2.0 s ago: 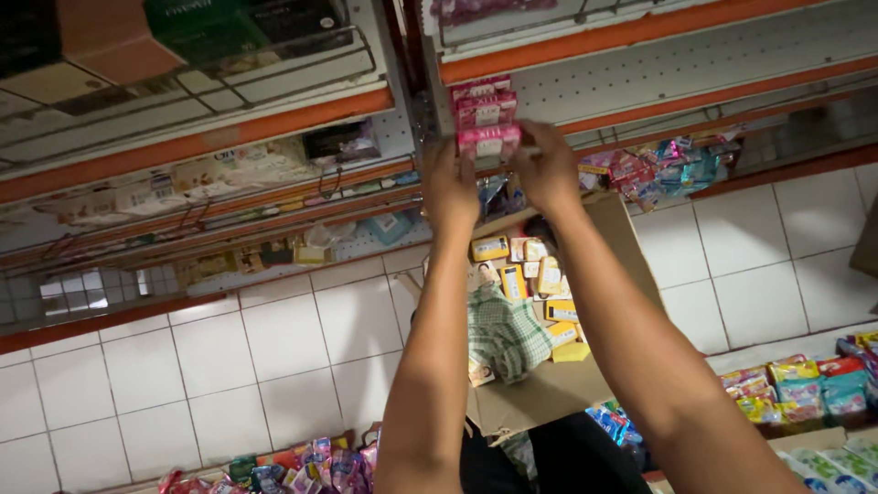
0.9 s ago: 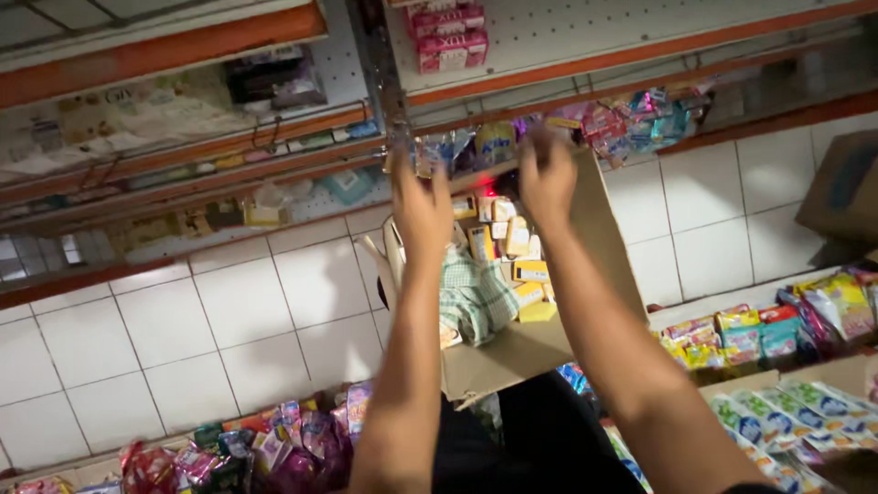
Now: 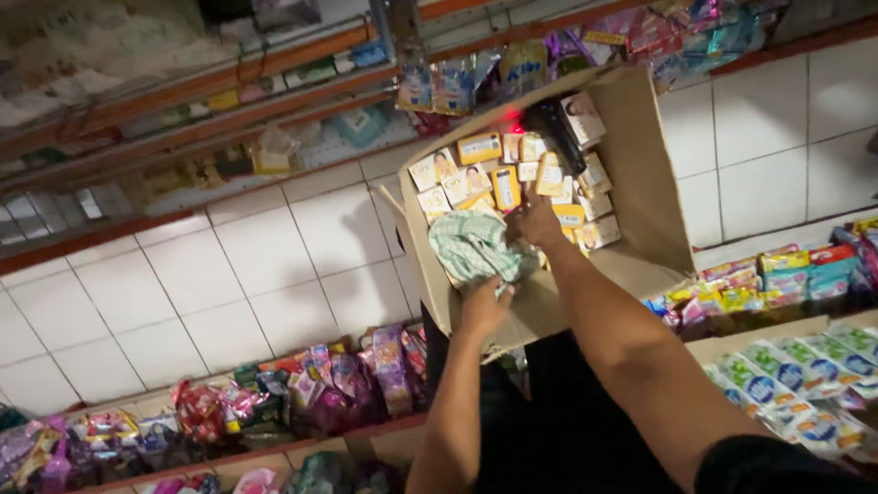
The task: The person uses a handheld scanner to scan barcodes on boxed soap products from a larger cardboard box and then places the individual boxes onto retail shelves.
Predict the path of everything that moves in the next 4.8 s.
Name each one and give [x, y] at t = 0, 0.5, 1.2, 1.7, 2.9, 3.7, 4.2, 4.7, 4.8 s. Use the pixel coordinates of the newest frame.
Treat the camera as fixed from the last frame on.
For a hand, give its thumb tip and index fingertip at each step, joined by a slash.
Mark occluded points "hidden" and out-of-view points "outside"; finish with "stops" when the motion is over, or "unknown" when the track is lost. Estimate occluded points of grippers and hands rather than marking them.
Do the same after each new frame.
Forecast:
pink Lux soap box: hidden hidden [518, 225] [474, 261] [467, 260] [484, 236] [475, 285] [484, 285] [485, 284]
black handheld barcode scanner: [554, 130] [554, 130] [554, 130] [554, 130] [554, 130] [561, 289] [563, 464] outside outside
green and white checked cloth: [476, 247] [466, 242] [468, 237] [479, 243] [519, 253] stops
left hand: [511, 287]/[499, 277] [500, 286]/[493, 276] [495, 255]/[485, 247] [452, 245]/[471, 240] [439, 252]/[455, 245] [467, 223]/[466, 214] [458, 271]/[487, 253] [479, 258]/[519, 249] [480, 257]/[519, 249]
right hand: [514, 213]/[522, 192] [501, 211]/[518, 201] [520, 247]/[523, 242] [500, 258]/[504, 235] [534, 206]/[559, 175] [579, 310]/[577, 275] [562, 365]/[563, 323] [569, 381]/[564, 332] [573, 380]/[568, 331]

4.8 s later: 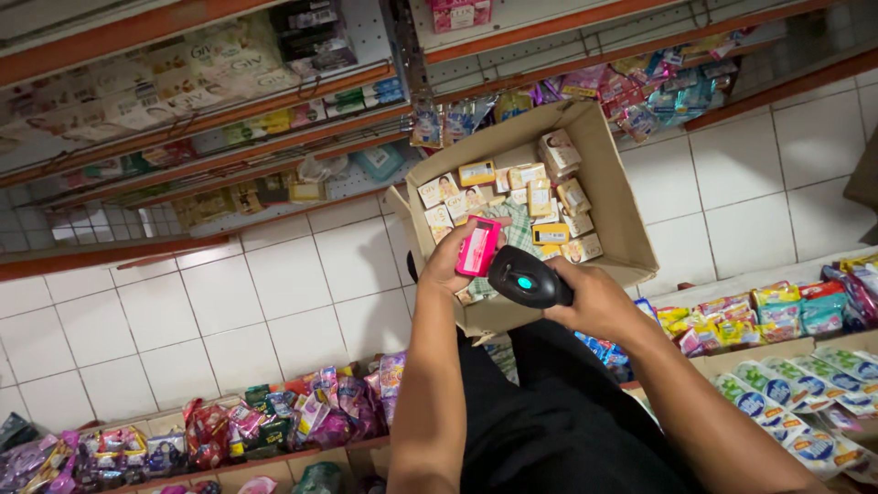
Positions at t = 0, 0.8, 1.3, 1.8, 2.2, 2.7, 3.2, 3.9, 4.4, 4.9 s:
pink Lux soap box: [477, 247] [481, 247] [483, 246] [483, 248] [483, 249] [487, 244] [505, 247] [451, 261] [459, 287] [501, 257]
black handheld barcode scanner: [530, 280] [529, 277] [529, 280] [530, 281] [536, 287] [543, 283] [541, 283] [535, 200] [532, 141] [539, 155]
left hand: [472, 220]/[505, 221] [478, 220]/[507, 222] [482, 221]/[511, 223] [481, 224]/[511, 227] [480, 224]/[513, 227] [492, 228]/[512, 222] [514, 237]/[530, 229] [445, 234]/[457, 238] [460, 255]/[468, 258] [491, 234]/[503, 236]
right hand: [549, 312]/[543, 272] [548, 312]/[541, 273] [547, 315]/[540, 275] [550, 316]/[543, 278] [544, 314]/[541, 283] [555, 304]/[549, 276] [555, 301]/[551, 279] [530, 221]/[541, 204] [534, 154]/[542, 125] [512, 267]/[504, 263]

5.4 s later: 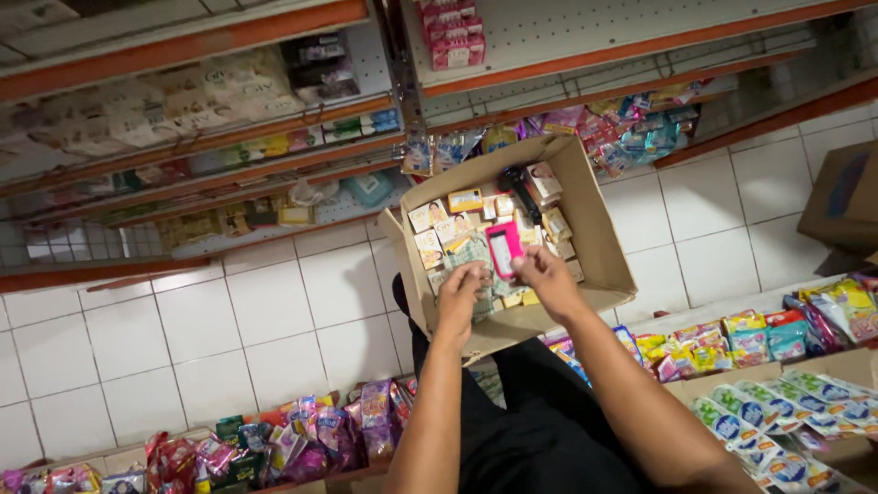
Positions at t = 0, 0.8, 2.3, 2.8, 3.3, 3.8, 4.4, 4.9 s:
pink Lux soap box: [505, 251] [495, 162] hidden [457, 59] stops
black handheld barcode scanner: [521, 193] [521, 193] [521, 193] [519, 189] [522, 209] [534, 215] [526, 235] [551, 236]
left hand: [476, 271]/[483, 264] [482, 156]/[480, 137] [454, 182]/[435, 177] [472, 284]/[456, 277] [485, 228]/[473, 222] [485, 225]/[468, 198] [470, 200]/[464, 192] [463, 220]/[452, 204]
right hand: [517, 261]/[512, 256] [515, 184]/[517, 154] [511, 167]/[518, 158] [518, 207]/[539, 189] [519, 225]/[526, 210] [532, 238]/[543, 213] [532, 247]/[536, 232] [553, 260]/[563, 243]

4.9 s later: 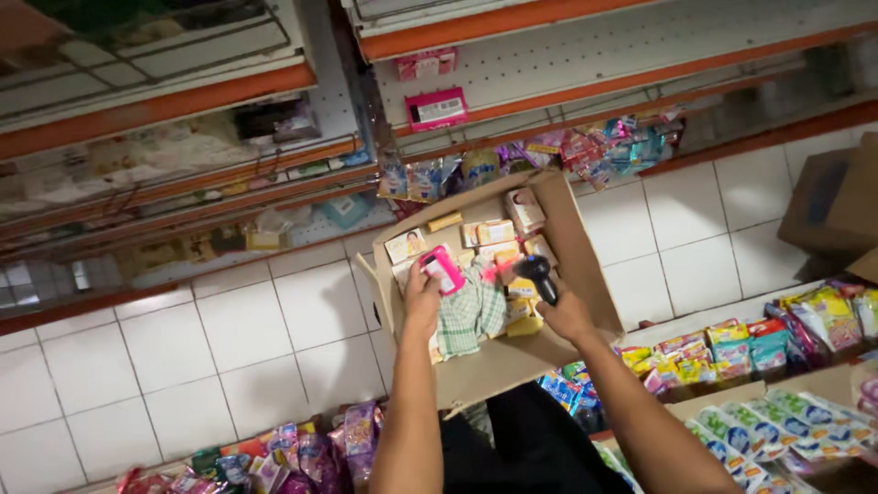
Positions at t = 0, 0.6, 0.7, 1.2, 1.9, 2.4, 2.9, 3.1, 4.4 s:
pink Lux soap box: [436, 108] [436, 108] [436, 108] [436, 108] [436, 108] [436, 108] [436, 108] [436, 108] [421, 65]
pink Lux soap box: [442, 270] [438, 331] [444, 336] [447, 349] [467, 343] [442, 345] [431, 296] [454, 259] [432, 81]
black handheld barcode scanner: [538, 276] [523, 393] [516, 401] [517, 415] [530, 422] [500, 274] [489, 208] [498, 210] [498, 210]
left hand: [443, 274]/[432, 255] [420, 311]/[447, 312] [430, 316]/[455, 321] [446, 335]/[456, 330] [455, 327]/[477, 328] [434, 334]/[440, 331] [425, 294]/[429, 280] [437, 234]/[445, 234] [396, 92]/[387, 65]
right hand: [540, 307]/[550, 287] [550, 423]/[539, 383] [542, 435]/[532, 390] [547, 451]/[535, 401] [557, 450]/[545, 403] [501, 292]/[514, 291] [485, 239]/[506, 208] [471, 270]/[460, 226] [449, 85]/[449, 51]

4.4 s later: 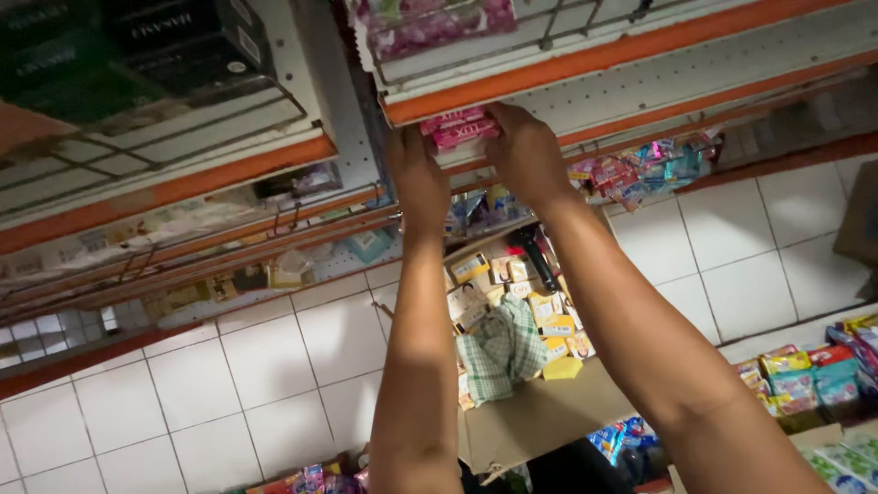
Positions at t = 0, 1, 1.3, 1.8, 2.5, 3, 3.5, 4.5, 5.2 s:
large open cardboard box of soaps: [521, 336] [521, 336] [519, 328] [524, 328] [556, 307] [658, 360] [692, 324] [679, 366] [812, 350]
dark plastic stool: hidden hidden hidden hidden hidden hidden [498, 335] [532, 381] hidden
left hand: [427, 146]/[418, 120] [436, 155]/[413, 124] [441, 148]/[410, 121] [429, 353]/[369, 349] [423, 289]/[422, 278] [526, 296]/[524, 283] [483, 275]/[469, 276] [534, 239]/[537, 246] [680, 271]/[668, 263]
right hand: [486, 142]/[485, 108] [624, 320]/[652, 298] [626, 311]/[631, 299] [624, 327]/[626, 316] [648, 368]/[650, 374] [739, 451]/[737, 447] [768, 442]/[764, 437] outside/[713, 492] [875, 453]/[868, 458]

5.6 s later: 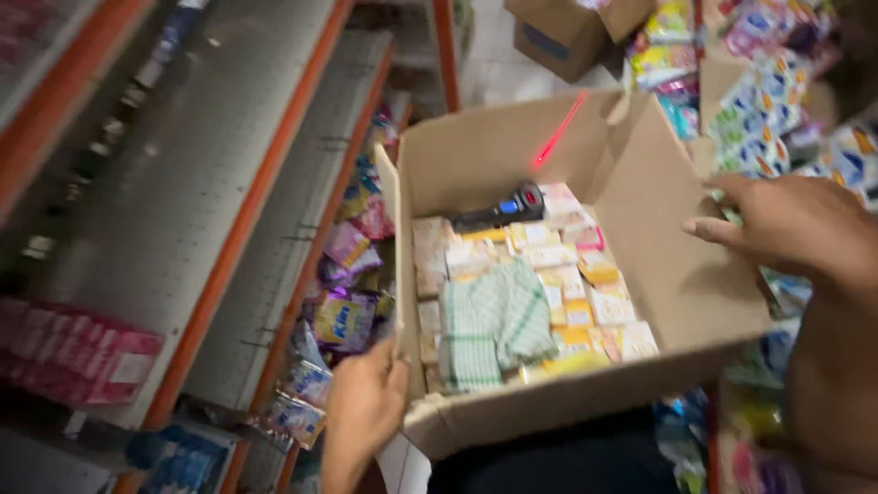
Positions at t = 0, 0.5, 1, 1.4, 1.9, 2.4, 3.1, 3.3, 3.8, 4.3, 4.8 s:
black handheld barcode scanner: [503, 210] [507, 173] [483, 229] [496, 231] [512, 267] [508, 198] [504, 247] stops
large open cardboard box of soaps: [560, 274] [539, 251] [542, 277] [552, 304] [527, 249] [572, 271] [564, 265] [561, 254] [575, 293] [586, 274] [590, 287]
left hand: [402, 364]/[404, 353] [412, 368]/[405, 329] [437, 359]/[424, 288] [491, 266]/[479, 223] [504, 482]/[500, 420] [516, 481]/[536, 460] [528, 483]/[511, 449] [535, 469]/[529, 395] [509, 136]/[504, 131] [521, 118]/[509, 112] [534, 152]/[521, 148]
right hand: [696, 226]/[716, 193] [477, 221]/[465, 196] [488, 223]/[480, 196] [516, 242]/[508, 216] [550, 292]/[539, 258] [537, 229]/[531, 196] [683, 185]/[719, 158] [685, 203]/[705, 184] [696, 227]/[709, 211] [732, 186]/[739, 168] [786, 183]/[735, 185]

